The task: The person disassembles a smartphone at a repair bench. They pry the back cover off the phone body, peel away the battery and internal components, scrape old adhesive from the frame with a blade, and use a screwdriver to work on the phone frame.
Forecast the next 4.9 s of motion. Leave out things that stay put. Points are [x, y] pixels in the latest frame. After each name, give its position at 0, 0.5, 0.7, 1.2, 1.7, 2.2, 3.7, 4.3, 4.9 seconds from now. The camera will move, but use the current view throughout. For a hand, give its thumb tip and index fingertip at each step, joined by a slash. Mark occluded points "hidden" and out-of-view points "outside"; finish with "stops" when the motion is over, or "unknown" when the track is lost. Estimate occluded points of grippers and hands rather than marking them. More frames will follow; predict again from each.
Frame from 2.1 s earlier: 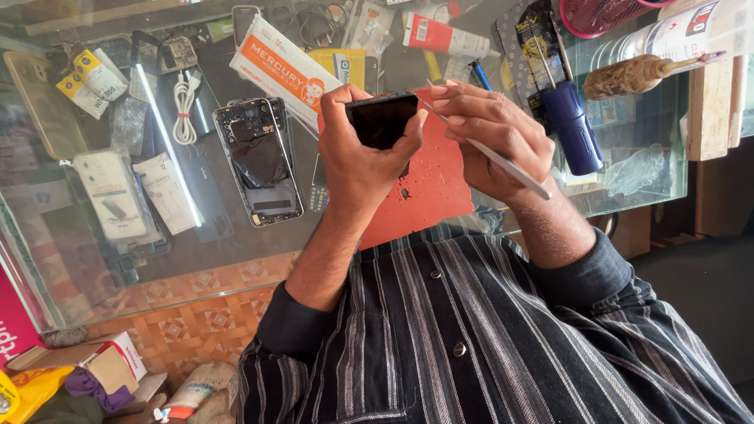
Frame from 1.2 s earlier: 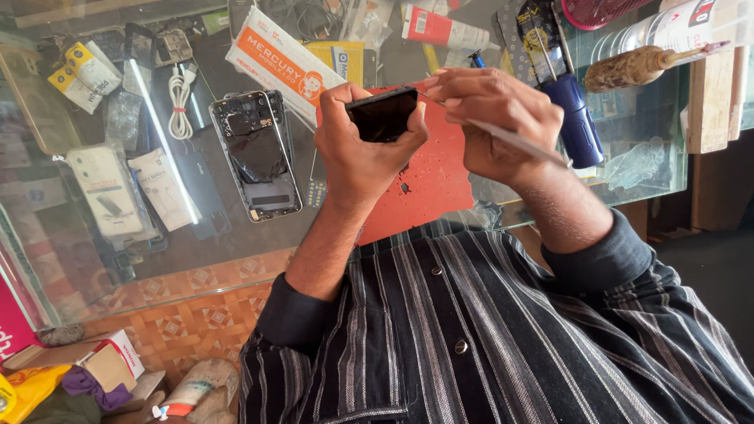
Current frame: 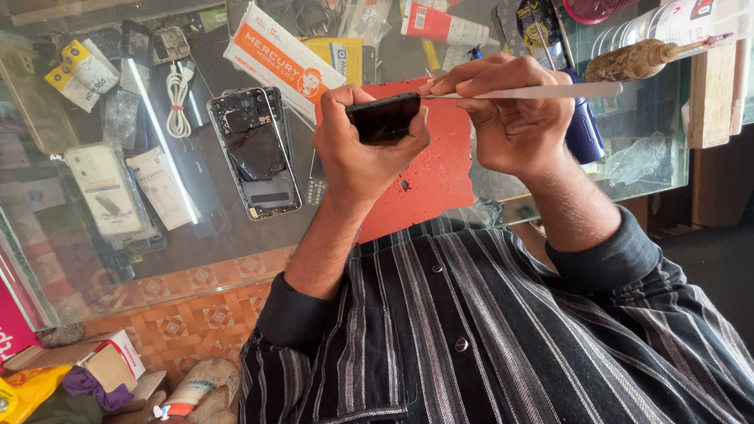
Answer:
phone body frame: [384, 113] [386, 121] [390, 121] [393, 129] [395, 134] [401, 166] [396, 155] [390, 150] [378, 148]
black display panel with orange flex cable: [384, 125] [387, 134] [390, 133] [393, 147] [402, 160] [393, 184] [386, 174] [380, 170] [384, 168]
straight steel tweezers: [524, 93] [499, 187] [516, 148] [537, 70] [531, 84] [520, 140] [509, 141] [497, 141] [469, 142]
left hand: [423, 111]/[364, 99] [427, 118]/[368, 107] [429, 121]/[370, 109] [437, 135]/[375, 118] [430, 139]/[404, 129] [418, 171]/[393, 154] [413, 159]/[384, 146] [409, 160]/[376, 146] [379, 109]/[348, 117]
right hand: [459, 90]/[472, 90] [456, 124]/[457, 136] [454, 107]/[467, 109] [478, 97]/[485, 93] [470, 109]/[476, 102] [455, 155]/[463, 154] [453, 150]/[465, 137] [442, 151]/[461, 140] [424, 144]/[437, 136]

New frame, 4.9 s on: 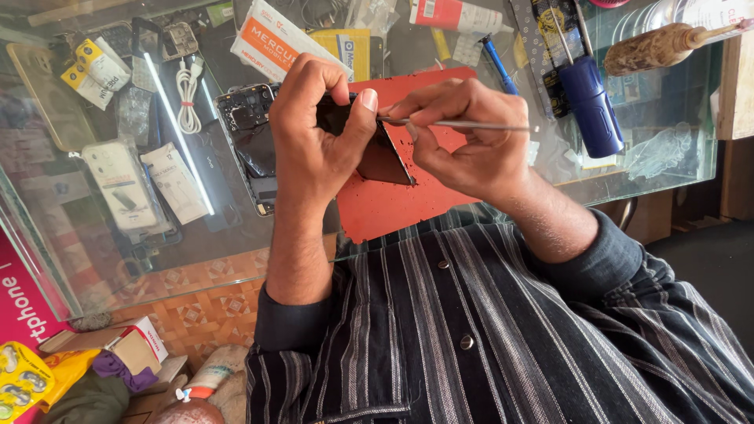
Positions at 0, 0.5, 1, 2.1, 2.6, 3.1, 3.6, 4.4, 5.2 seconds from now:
phone body frame: [368, 132] [347, 122] [344, 126] [379, 157] [401, 175] [389, 226] [406, 215] [380, 205] [337, 113]
black display panel with orange flex cable: [375, 153] [350, 144] [344, 158] [422, 198] [430, 216] hidden hidden [470, 190] [465, 199]
straight steel tweezers: [462, 124] [442, 144] [462, 161] hidden hidden hidden [492, 140] hidden [472, 147]
left hand: [368, 91]/[336, 100] [327, 87]/[308, 94] [312, 120]/[307, 102] [372, 177]/[361, 132] [397, 187]/[397, 162] [388, 220]/[398, 198] [400, 218]/[414, 213] [394, 192]/[367, 182] [344, 144]/[338, 131]
right hand: [416, 127]/[428, 118] [403, 149]/[409, 138] [436, 172]/[436, 164] [445, 182]/[431, 174] [466, 190]/[436, 194] [481, 148]/[474, 145] [442, 165]/[437, 140] [469, 183]/[414, 133] [451, 186]/[436, 179]

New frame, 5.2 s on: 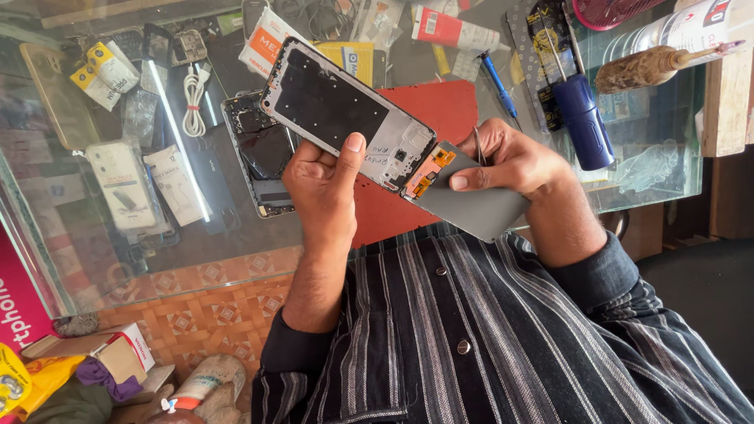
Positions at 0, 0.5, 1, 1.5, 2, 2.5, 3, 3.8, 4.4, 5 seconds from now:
phone body frame: [348, 114] [326, 118] [371, 152] [379, 148] [380, 149] [380, 149] [380, 149] [380, 150] [396, 152] [395, 153]
black display panel with orange flex cable: [471, 198] [456, 194] [519, 136] [482, 96] [296, 139] [310, 185] [264, 191] [292, 155] stops
straight steel tweezers: [478, 147] [483, 161] [518, 143] [554, 123] [529, 96] [491, 128] [501, 103] [490, 114] [458, 82] [416, 97]
black phone back housing: [260, 153] [260, 153] [260, 153] [260, 153] [260, 153] [260, 153] [182, 137] [196, 143] stops
left hand: [355, 142]/[350, 129] [329, 131]/[323, 121] [370, 158]/[366, 160] [400, 158]/[373, 144] [246, 129]/[253, 130] [289, 144]/[288, 151] [229, 150]/[230, 155] [398, 135]/[336, 94] [393, 117]/[390, 91] [392, 117]/[389, 91]
right hand: [458, 185]/[443, 178] [461, 197]/[448, 187] [554, 87]/[536, 72] [548, 100]/[553, 93] [522, 96]/[507, 81] [480, 121]/[469, 124] [501, 109]/[492, 112] [503, 135]/[507, 112] [482, 107]/[467, 83] [439, 120]/[427, 98]

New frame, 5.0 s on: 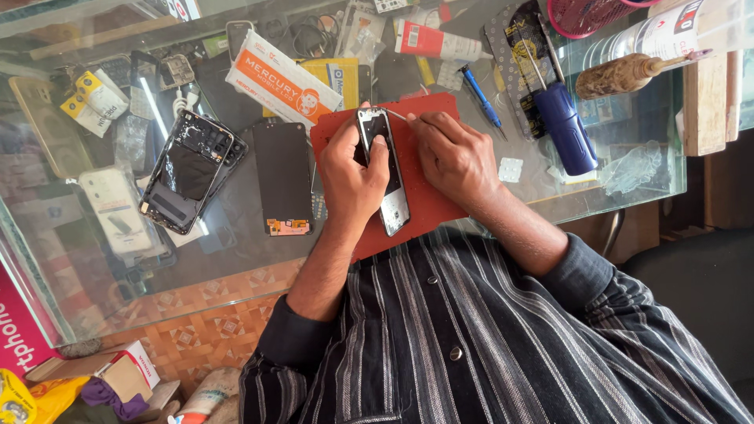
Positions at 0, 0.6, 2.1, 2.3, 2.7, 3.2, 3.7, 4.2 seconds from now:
phone body frame: [383, 171] [385, 171] [378, 153] stops
straight steel tweezers: [401, 117] [400, 116] [445, 127] [464, 134] stops
grimy brown squeeze bottle: [621, 75] [621, 75] [621, 75] [621, 75] [643, 69] [463, 133] [455, 120] [466, 144]
left hand: [378, 138]/[374, 112] [380, 137]/[376, 111] [369, 120]/[356, 87] [369, 124]/[353, 86] [368, 123]/[355, 87] [372, 126]/[358, 86] stops
right hand: [424, 139]/[411, 118] [426, 139]/[412, 119] [462, 163]/[446, 127] [536, 127]/[558, 110] [614, 83]/[672, 54] [455, 148]/[471, 108] [445, 136]/[461, 94] [455, 157]/[469, 120]

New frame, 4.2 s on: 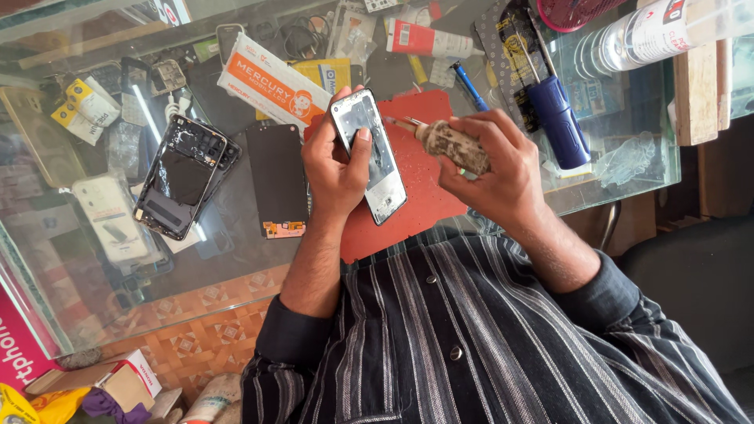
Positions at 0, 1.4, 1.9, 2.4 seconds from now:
phone body frame: [368, 155] [361, 145] [359, 144] [357, 140]
grimy brown squeeze bottle: [454, 146] [469, 222] [474, 209] [473, 192]
left hand: [362, 130]/[347, 91] [351, 126]/[328, 86] [349, 126]/[326, 87] [345, 121]/[320, 81]
right hand: [443, 160]/[455, 123] [463, 234]/[466, 199] [468, 219]/[475, 186] [466, 202]/[477, 171]

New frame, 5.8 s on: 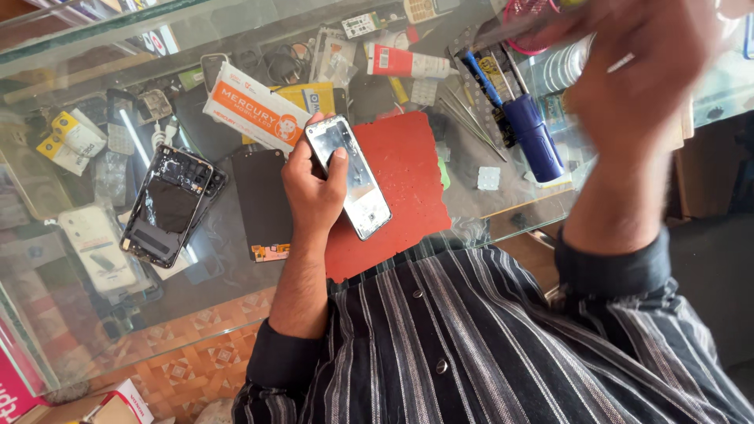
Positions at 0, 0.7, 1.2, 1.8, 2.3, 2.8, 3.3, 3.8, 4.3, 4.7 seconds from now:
phone body frame: [349, 177] [373, 188] [376, 185] [380, 183] [379, 183] [373, 185] [367, 188] [365, 189] [353, 185] [360, 189]
curved-tip steel tweezers: [621, 61] [399, 137] [390, 136] [385, 127] [380, 130] [411, 209] [410, 218] [415, 232] [424, 202] [411, 192]
left hand: [338, 151]/[321, 115] [362, 159]/[347, 124] [365, 158]/[351, 122] [368, 156]/[356, 120] [366, 154]/[354, 118] [361, 157]/[347, 123] [355, 161]/[338, 128] [354, 162]/[337, 127] [338, 179]/[309, 139] [348, 180]/[321, 139]
right hand: outside [406, 150]/[412, 134] [391, 141]/[393, 134] [394, 140]/[395, 136] [391, 152]/[386, 135] [424, 225]/[414, 210] [423, 236]/[418, 223] [428, 249]/[426, 241] [412, 208]/[419, 211] [412, 202]/[424, 203]

